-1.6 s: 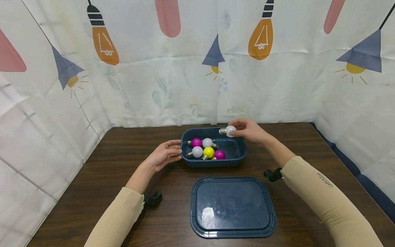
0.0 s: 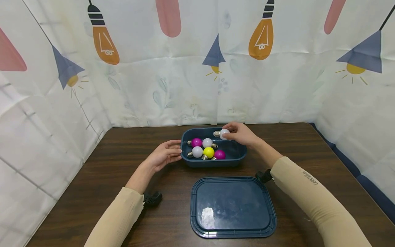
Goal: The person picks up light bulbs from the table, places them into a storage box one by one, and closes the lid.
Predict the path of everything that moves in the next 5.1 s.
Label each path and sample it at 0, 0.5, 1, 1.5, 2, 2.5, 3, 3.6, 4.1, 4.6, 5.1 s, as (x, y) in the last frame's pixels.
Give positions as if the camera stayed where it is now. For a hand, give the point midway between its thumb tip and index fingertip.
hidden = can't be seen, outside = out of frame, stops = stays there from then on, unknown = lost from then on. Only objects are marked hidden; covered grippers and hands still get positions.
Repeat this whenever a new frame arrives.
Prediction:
white light bulb: (223, 134) (224, 135) (224, 135) (223, 136) (222, 137) (221, 139) stops
right hand: (217, 133) (218, 133) (217, 134) (217, 134) (215, 136) (214, 138) (215, 139) (214, 140) (215, 137) (219, 134) (230, 133)

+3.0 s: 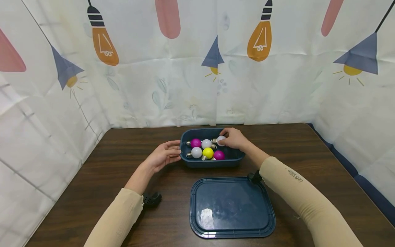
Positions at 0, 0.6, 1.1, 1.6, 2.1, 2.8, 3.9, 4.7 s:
left hand: (174, 146) (174, 146) (174, 146) (174, 147) (173, 150) (173, 161) (177, 177) (182, 189)
right hand: (214, 140) (213, 141) (214, 138) (218, 134) (229, 134) (246, 137) (256, 166) (264, 187)

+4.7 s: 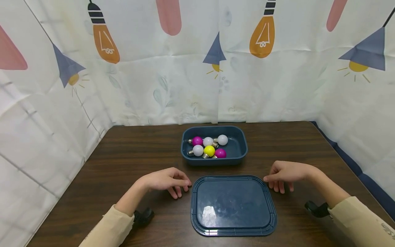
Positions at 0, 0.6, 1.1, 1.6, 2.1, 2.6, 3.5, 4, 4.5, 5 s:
dark blue box lid: (233, 205) (232, 204) (230, 197) (229, 193) (228, 193) (229, 193) (229, 190) (232, 188) (230, 178) (226, 165)
left hand: (183, 187) (184, 190) (185, 183) (185, 180) (185, 181) (185, 181) (185, 183) (187, 184) (184, 174) (180, 163)
right hand: (265, 186) (262, 186) (260, 183) (258, 180) (258, 179) (258, 177) (256, 177) (260, 173) (260, 162) (256, 150)

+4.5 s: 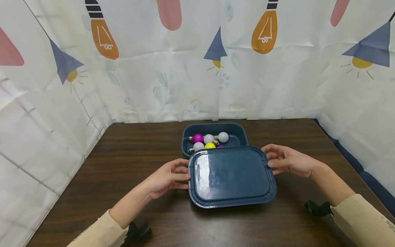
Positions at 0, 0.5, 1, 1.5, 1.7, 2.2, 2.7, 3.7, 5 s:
dark blue box lid: (231, 176) (227, 163) (223, 153) (223, 148) (222, 147) (223, 141) (223, 138) (226, 134) (228, 145)
left hand: (185, 172) (181, 161) (178, 151) (177, 146) (177, 145) (177, 140) (176, 139) (176, 141) (183, 150)
right hand: (261, 160) (258, 148) (254, 141) (254, 139) (254, 139) (260, 139) (264, 136) (264, 131) (257, 137)

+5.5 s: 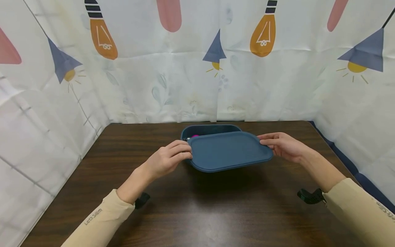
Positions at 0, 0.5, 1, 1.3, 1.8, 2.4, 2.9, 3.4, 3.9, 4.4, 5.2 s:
dark blue box lid: (229, 151) (229, 153) (225, 152) (222, 149) (220, 147) (220, 149) (220, 151) (220, 152) (219, 151) (219, 147) (217, 142)
left hand: (183, 156) (184, 159) (181, 154) (177, 149) (174, 144) (175, 146) (174, 149) (174, 150) (174, 151) (175, 146) (176, 140)
right hand: (255, 140) (256, 141) (255, 143) (253, 142) (251, 142) (251, 144) (250, 144) (250, 143) (249, 143) (249, 140) (245, 137)

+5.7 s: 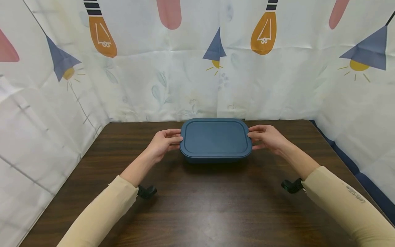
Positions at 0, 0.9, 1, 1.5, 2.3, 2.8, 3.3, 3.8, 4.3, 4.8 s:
right hand: (243, 133) (240, 132) (240, 133) (239, 134) (238, 134) (237, 132) (237, 130) stops

